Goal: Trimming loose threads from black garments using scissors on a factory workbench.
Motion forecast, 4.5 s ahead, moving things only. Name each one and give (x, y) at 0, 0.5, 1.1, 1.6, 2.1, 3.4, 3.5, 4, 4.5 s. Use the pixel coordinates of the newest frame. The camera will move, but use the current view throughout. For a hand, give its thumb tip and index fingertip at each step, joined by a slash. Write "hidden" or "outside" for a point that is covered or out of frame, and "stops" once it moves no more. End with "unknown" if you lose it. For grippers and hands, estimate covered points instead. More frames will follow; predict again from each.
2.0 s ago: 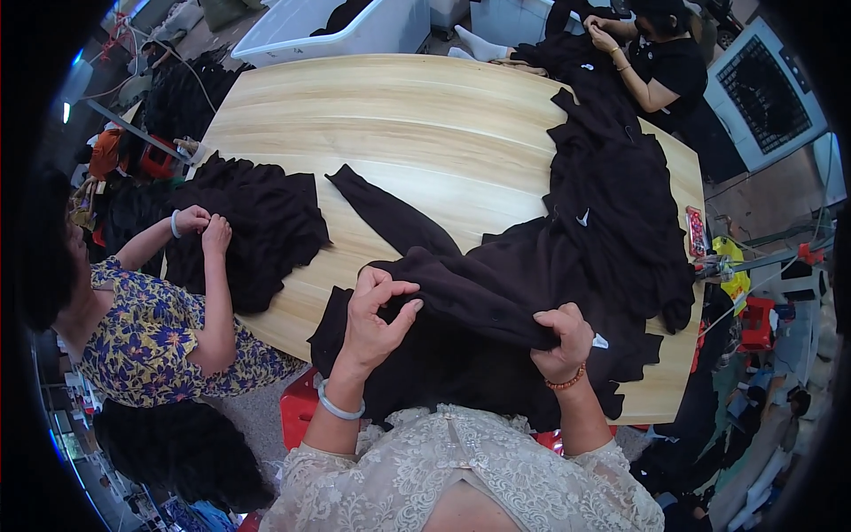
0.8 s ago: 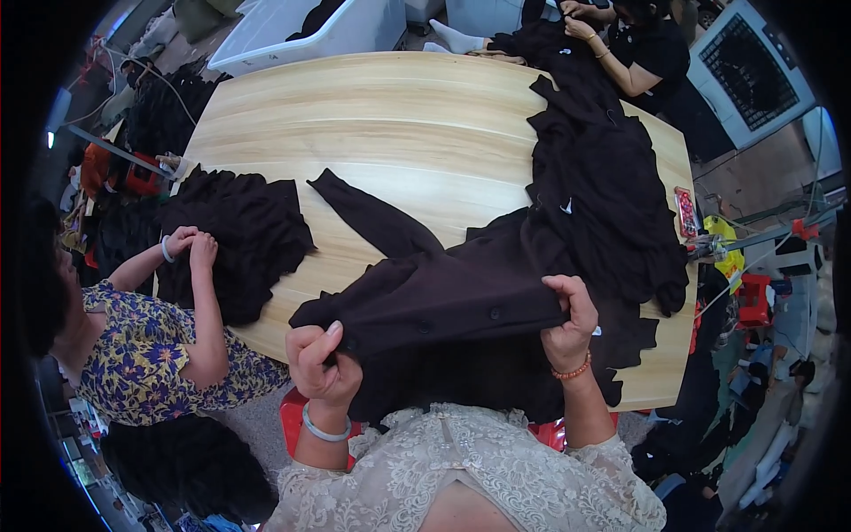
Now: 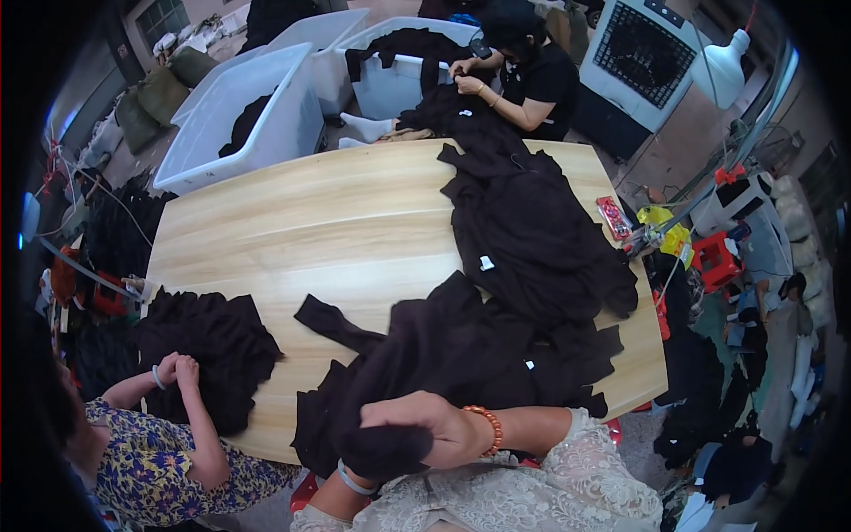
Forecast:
black buttoned cardigan: (412, 372) (314, 248) hidden hidden hidden hidden hidden hidden hidden
red-handled long-nozzle lighter tool: hidden hidden hidden hidden hidden (581, 452) (569, 458) (602, 473) (460, 322)
left hand: (433, 438)/(433, 391) (253, 211)/(253, 206) (373, 469)/(320, 471) (409, 449)/(364, 471) (428, 450)/(374, 461) (380, 485)/(340, 468) (381, 486)/(343, 467) (377, 485)/(345, 472) (358, 481)/(353, 479)
right hand: (393, 444)/(369, 425) (479, 344)/(477, 340) (440, 450)/(413, 416) (455, 424)/(420, 399) (464, 400)/(431, 377) (571, 466)/(574, 468) (563, 465)/(563, 469) (593, 467)/(591, 479) (480, 366)/(475, 342)

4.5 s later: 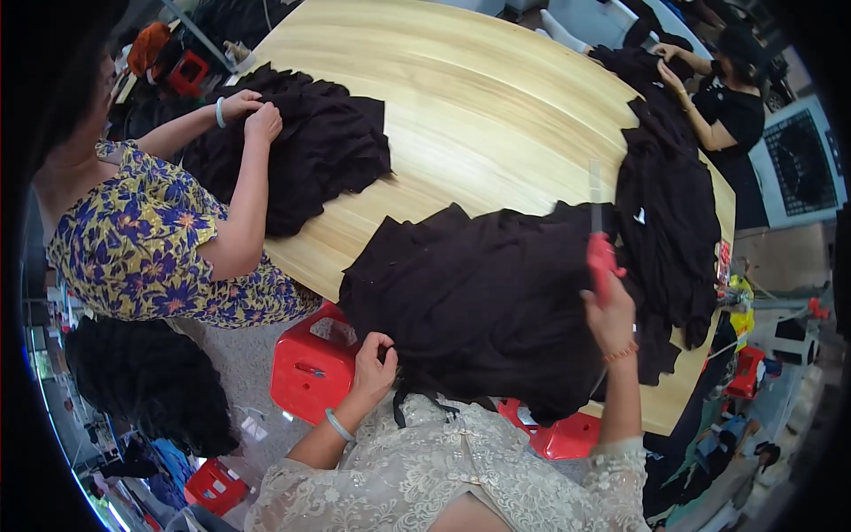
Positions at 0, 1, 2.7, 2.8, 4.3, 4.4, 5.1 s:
red-handled long-nozzle lighter tool: (600, 243) (688, 286) (658, 356) (660, 312) (675, 364) (681, 363) (698, 333)
black knit garment: (492, 293) (542, 301) (569, 312) (558, 306) (554, 315) stops
left hand: (389, 350)/(386, 345) (457, 338)/(435, 311) (501, 367)/(505, 353) (508, 372)/(509, 360) (503, 380)/(501, 357) (488, 335)/(502, 315) (570, 255)/(576, 259)
right hand: (592, 295)/(602, 270) (672, 340)/(673, 319) (645, 374)/(646, 380) (640, 338)/(642, 341) (654, 385)/(651, 387) (658, 382)/(656, 381) (681, 344)/(681, 351)

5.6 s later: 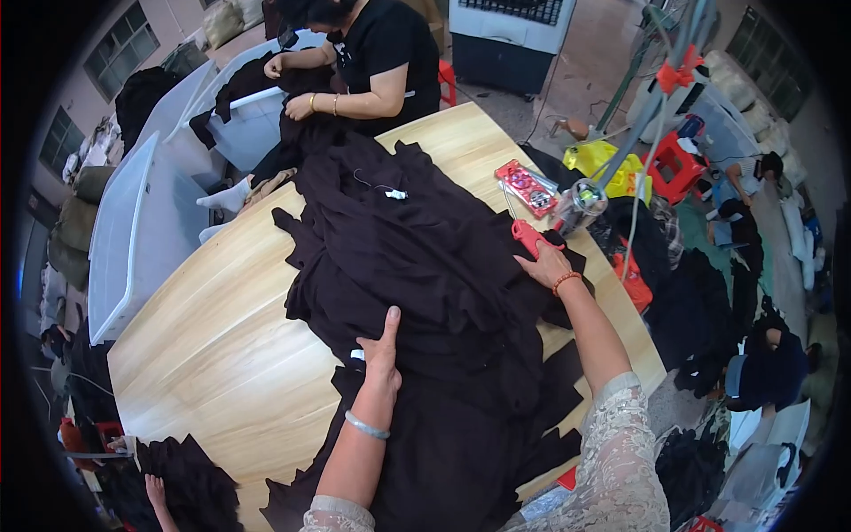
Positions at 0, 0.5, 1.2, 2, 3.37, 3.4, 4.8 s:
red-handled long-nozzle lighter tool: (520, 230) hidden hidden (386, 502) (448, 481) (445, 483) (569, 446)
bundle of black garments: (412, 259) (389, 266) (391, 492) (368, 508) outside stops
black buttoned cardigan: hidden hidden hidden (392, 463) outside outside (371, 511)
left hand: (396, 310)/(364, 333) (386, 292)/(401, 301) (256, 396)/(281, 354) (369, 519)/(350, 500) outside outside outside
right hand: (514, 262)/(537, 251) (470, 297)/(459, 290) outside/(503, 520) outside/(387, 513) (460, 511)/(449, 494) (457, 514)/(444, 496) (585, 476)/(591, 465)

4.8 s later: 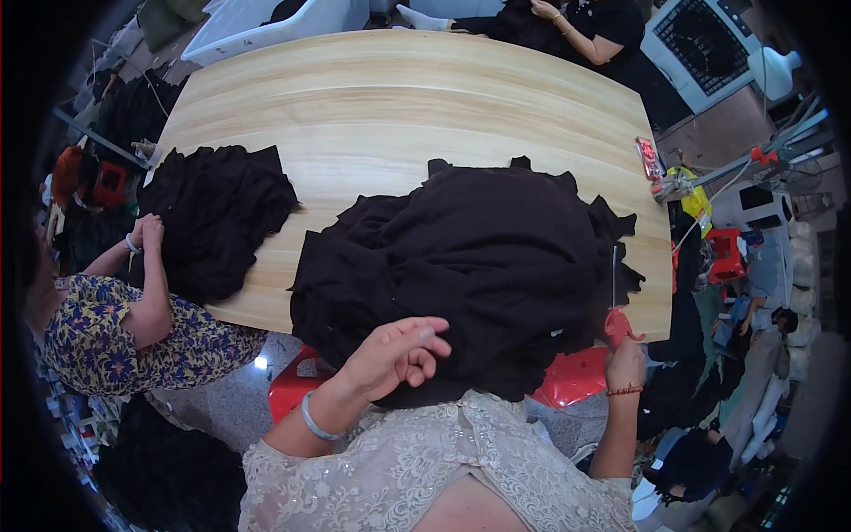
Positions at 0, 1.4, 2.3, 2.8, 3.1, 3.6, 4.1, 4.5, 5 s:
red-handled long-nozzle lighter tool: (616, 313) (542, 316) (493, 354) (517, 343) (506, 347) (500, 336) (497, 346) (488, 361) (476, 357)
black buttoned cardigan: (485, 259) (485, 259) (502, 255) (483, 262) (472, 269) (470, 265) (467, 265) stops
left hand: (429, 340)/(447, 334) (447, 255)/(450, 259) (436, 238)/(447, 238) (405, 307)/(411, 272) (386, 289)/(392, 270) (411, 282)/(410, 270) (400, 305)/(399, 293) (398, 308)/(398, 297) (361, 305)/(359, 289)
right hand: (613, 347)/(621, 340) (557, 343)/(560, 325) (516, 385)/(524, 367) (537, 372)/(537, 350) (531, 375)/(528, 351) (529, 366)/(521, 339) (526, 378)/(518, 347) (519, 390)/(521, 368) (506, 388)/(499, 360)

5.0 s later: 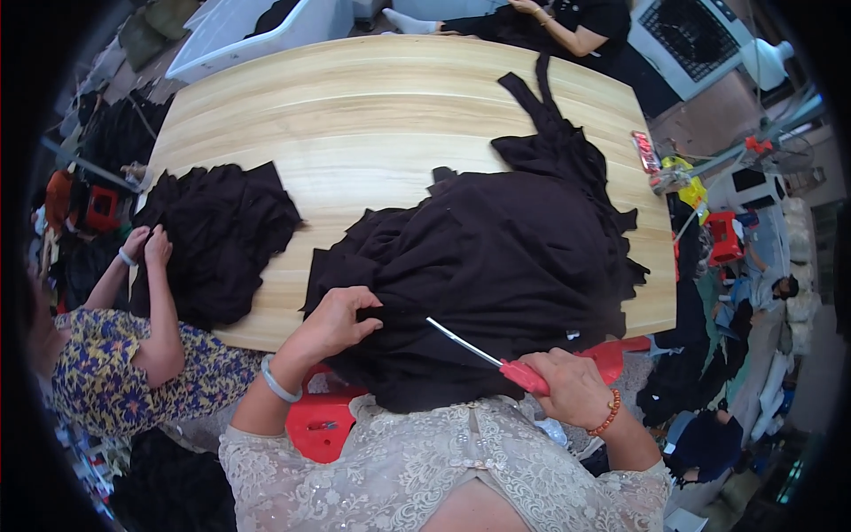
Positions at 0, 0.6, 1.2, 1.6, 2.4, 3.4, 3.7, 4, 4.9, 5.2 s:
red-handled long-nozzle lighter tool: (499, 364) (478, 364) (462, 366) (476, 365) (490, 341) (502, 337) (496, 344) (492, 350) (469, 306) (529, 137)
black buttoned cardigan: (479, 279) (463, 286) (465, 286) (465, 288) (468, 292) (471, 294) (469, 292) (475, 284) (427, 194) (383, 120)
left hand: (380, 322)/(376, 306) (364, 340)/(360, 327) (369, 337)/(359, 329) (367, 343)/(366, 334) (379, 368)/(383, 352) (352, 324)/(368, 316) (349, 321)/(363, 311) (378, 334)/(372, 299) (273, 65)/(298, 24) (204, 88)/(213, 67)
right hand: (529, 392)/(521, 366) (518, 383)/(501, 359) (503, 387)/(500, 367) (509, 384)/(500, 359) (509, 366)/(507, 347) (519, 361)/(516, 341) unknown

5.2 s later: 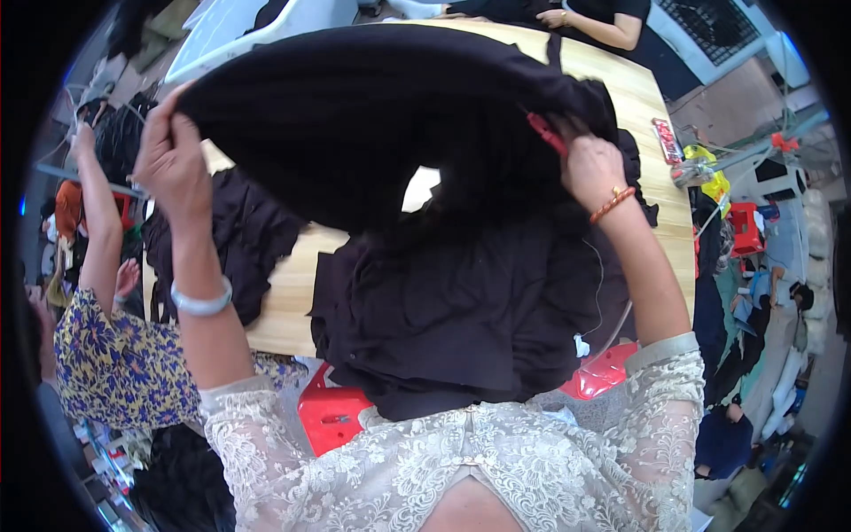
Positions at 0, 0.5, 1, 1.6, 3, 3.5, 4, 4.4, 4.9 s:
red-handled long-nozzle lighter tool: (543, 130) (620, 198) (508, 196) (428, 240) (495, 335) (442, 309) (467, 306) (466, 323) (460, 348)
black buttoned cardigan: (386, 113) (381, 152) stops
black buttoned cardigan: (465, 306) (468, 290) (437, 260) (428, 275) (447, 266) (447, 256) (445, 261) (441, 267) (441, 267)
left hand: (176, 115)/(182, 92) (449, 388)/(470, 345) (331, 271)/(314, 251) (363, 312)/(364, 317) (395, 307)/(397, 307) (381, 291)/(385, 296) (409, 327)/(393, 313) (395, 339)/(388, 339) (393, 342)/(387, 338)
right hand: (565, 156)/(552, 126) (609, 226)/(615, 231) (521, 254)/(541, 223) (481, 279)/(477, 256) (536, 355)/(521, 333) (481, 327)/(481, 310) (504, 326)/(495, 308) (506, 336)/(493, 317) (502, 357)/(503, 339)

